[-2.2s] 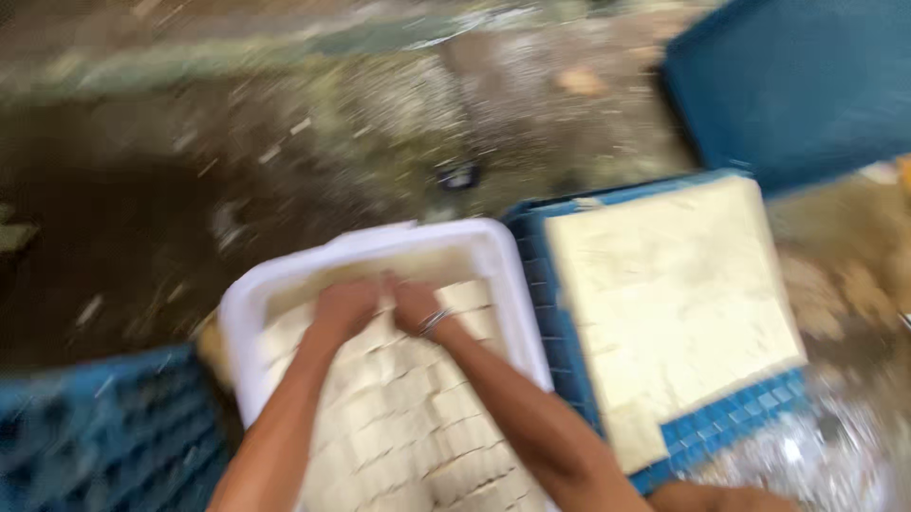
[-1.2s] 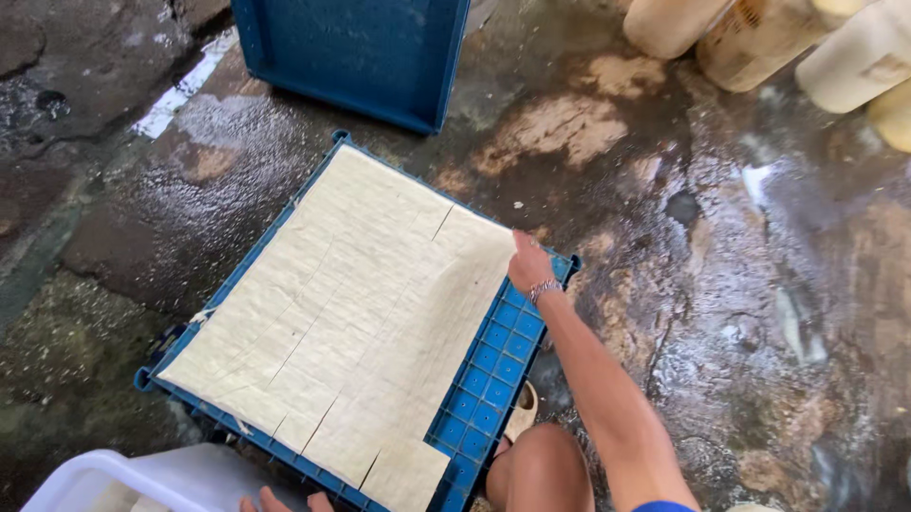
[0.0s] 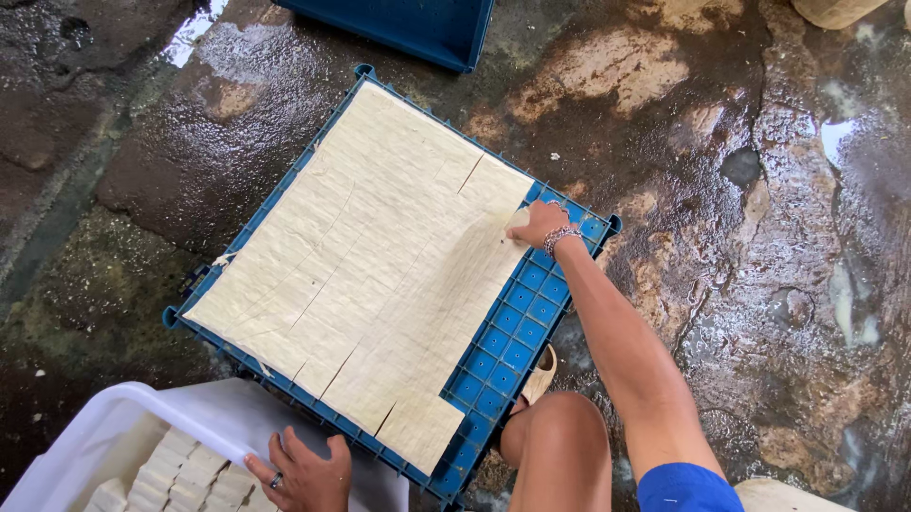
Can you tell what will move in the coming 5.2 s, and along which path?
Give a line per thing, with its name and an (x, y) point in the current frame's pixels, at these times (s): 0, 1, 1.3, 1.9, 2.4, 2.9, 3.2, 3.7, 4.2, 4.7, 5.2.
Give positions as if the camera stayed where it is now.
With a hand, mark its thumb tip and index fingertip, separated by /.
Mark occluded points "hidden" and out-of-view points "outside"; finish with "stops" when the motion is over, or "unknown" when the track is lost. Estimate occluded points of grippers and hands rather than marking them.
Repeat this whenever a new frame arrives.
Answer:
stack of white tofu pieces: (520, 223) (503, 247) (492, 260) (462, 291) (505, 271) (153, 449) (145, 441) (161, 458) (147, 475) hidden hidden
left hand: (330, 440)/(288, 430) (331, 436)/(288, 427) (333, 433)/(292, 425) (339, 377)/(299, 366) (327, 436)/(297, 418) outside outside outside outside outside (347, 470)/(297, 475)
right hand: (509, 236)/(535, 211) (493, 265)/(513, 225) (488, 271)/(497, 252) (459, 317)/(471, 268) (492, 264)/(492, 256) (147, 442)/(138, 426) (129, 461)/(148, 420) (142, 475)/(163, 432) (119, 487)/(145, 457) (366, 378)/(367, 362) (418, 396)/(436, 370)

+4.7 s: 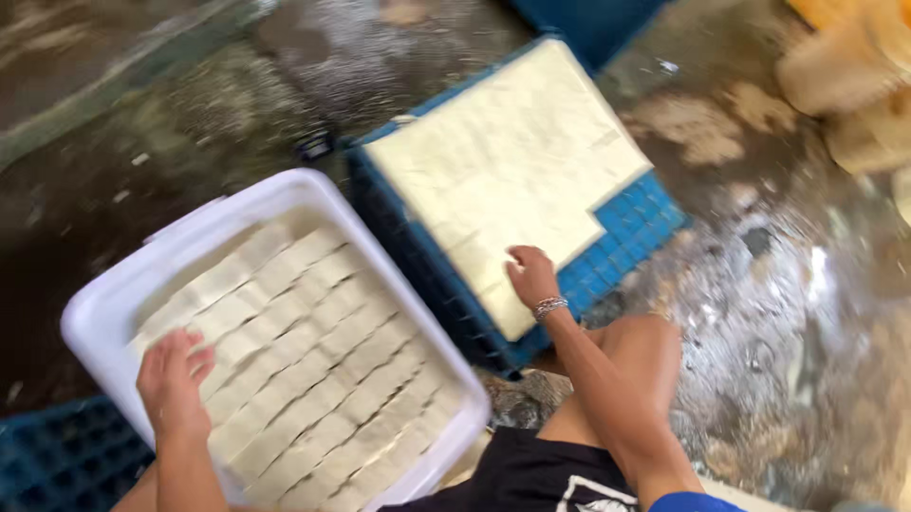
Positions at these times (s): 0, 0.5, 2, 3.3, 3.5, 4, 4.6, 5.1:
stack of white tofu pieces: hidden (524, 304) (589, 247) (567, 248) (569, 252) (556, 261) (476, 160) (321, 194)
left hand: (184, 341)/(187, 336) (455, 340)/(415, 327) (270, 421)/(256, 391) (270, 432)/(258, 405) (285, 425)/(270, 398) (319, 420)/(299, 392) (320, 266)/(307, 241) (327, 247)/(313, 238)
right hand: (505, 269)/(507, 258) (516, 310)/(532, 297) (587, 248)/(596, 242) (568, 252)/(565, 242) (568, 256)/(564, 253) (552, 267)/(555, 246) (495, 149)/(455, 145) (310, 193)/(309, 185)

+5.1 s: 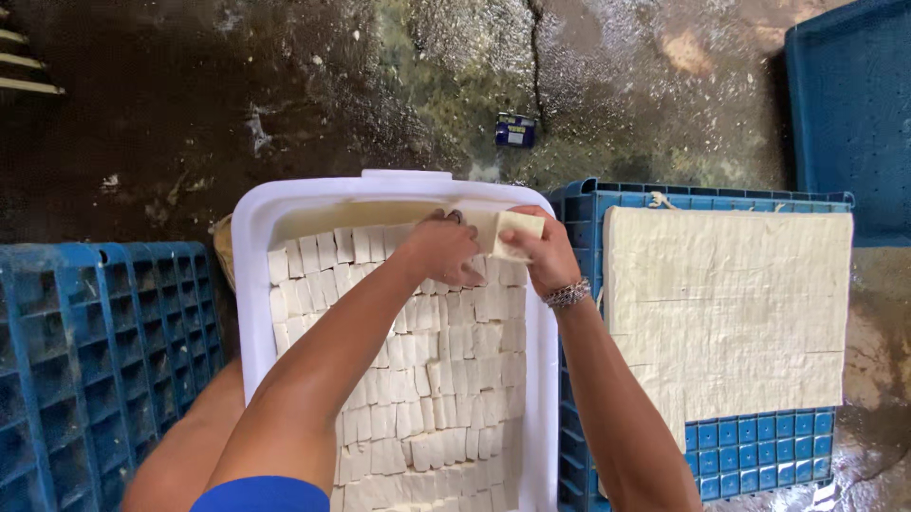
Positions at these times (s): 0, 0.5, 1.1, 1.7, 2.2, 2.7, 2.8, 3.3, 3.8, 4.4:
stack of white tofu pieces: (515, 236) (490, 236) (483, 231) (482, 233) (477, 242) (451, 229) (437, 235) hidden hidden hidden
left hand: (474, 281)/(464, 255) (465, 278)/(453, 255) (458, 274)/(453, 257) (469, 216)/(459, 232) (476, 229)/(454, 244) (437, 208)/(426, 225) (425, 214)/(414, 229) (410, 231)/(398, 240) (388, 232)/(380, 222) (504, 480)/(497, 454)
right hand: (509, 231)/(509, 213) (482, 234)/(504, 221) (470, 240)/(502, 231) (466, 245)/(485, 219) (456, 267)/(483, 236) (433, 247)/(466, 211) (414, 252)/(443, 212) (397, 267)/(424, 211) (487, 341)/(493, 317) (646, 396)/(650, 410)

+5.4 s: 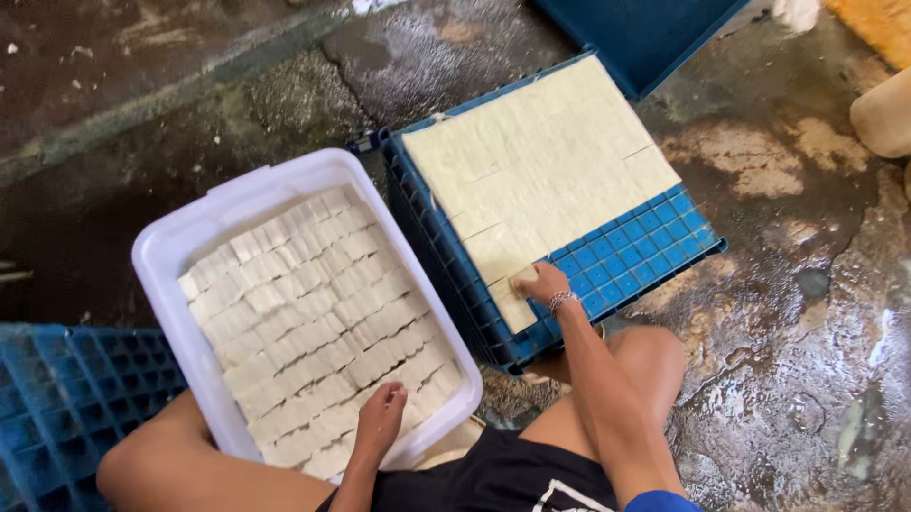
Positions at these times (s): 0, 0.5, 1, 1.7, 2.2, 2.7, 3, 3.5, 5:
stack of white tofu pieces: (522, 280) (519, 297) (516, 311) (516, 314) (496, 327) (521, 309) (506, 292) (501, 304) (308, 349)
left hand: (403, 393)/(400, 389) (401, 390)/(399, 384) (410, 387)/(410, 381) (409, 387)/(408, 381) (416, 382)/(414, 376) (409, 382)/(410, 378) (433, 366)/(437, 361) (469, 304)/(479, 305) (263, 336)/(317, 293)
right hand: (516, 285)/(529, 278) (511, 301)/(529, 283) (513, 319)/(524, 301) (512, 316)/(513, 311) (493, 329)/(508, 302) (511, 314)/(525, 293) (499, 305)/(511, 278) (491, 311)/(505, 293) (326, 392)/(308, 304)

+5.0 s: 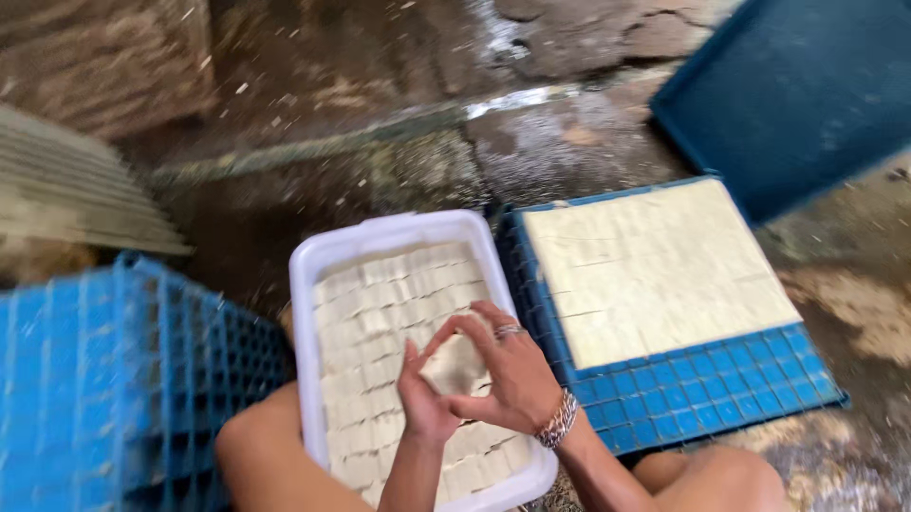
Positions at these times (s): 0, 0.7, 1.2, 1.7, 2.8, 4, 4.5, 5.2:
stack of white tofu pieces: (455, 363) (455, 293) (375, 257) (359, 266) (357, 254) stops
stack of white tofu pieces: hidden hidden hidden hidden hidden (789, 287) (753, 285) (748, 262)
left hand: (409, 339)/(458, 317) (412, 279)/(392, 266) (364, 266)/(394, 256) (411, 283)/(402, 277) (438, 281)/(428, 260) unknown
right hand: (454, 405)/(462, 324) (459, 286)/(455, 284) (370, 258)/(389, 247) (356, 272)/(371, 256) (443, 239)/(449, 239) (781, 283)/(786, 285) (748, 284)/(769, 283) (744, 261)/(757, 264)

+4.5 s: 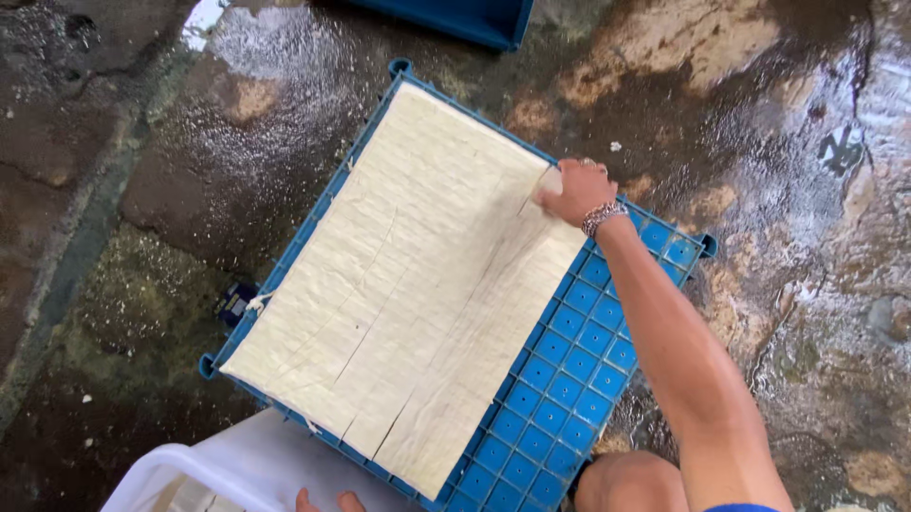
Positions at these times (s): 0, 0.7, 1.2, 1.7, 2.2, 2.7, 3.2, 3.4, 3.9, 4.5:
stack of white tofu pieces: (549, 186) (526, 160) (515, 140) (496, 154) (494, 133) outside outside outside outside outside
left hand: (340, 477)/(298, 478) (342, 492)/(304, 492) (349, 493)/(316, 493) (344, 491)/(313, 487) (340, 478)/(301, 473) outside outside outside (231, 507)/outside outside
right hand: (542, 196)/(565, 166) (519, 174)/(540, 147) (502, 159)/(520, 129) (483, 169)/(507, 136) (476, 162)/(488, 128) outside outside outside outside outside/(179, 483)

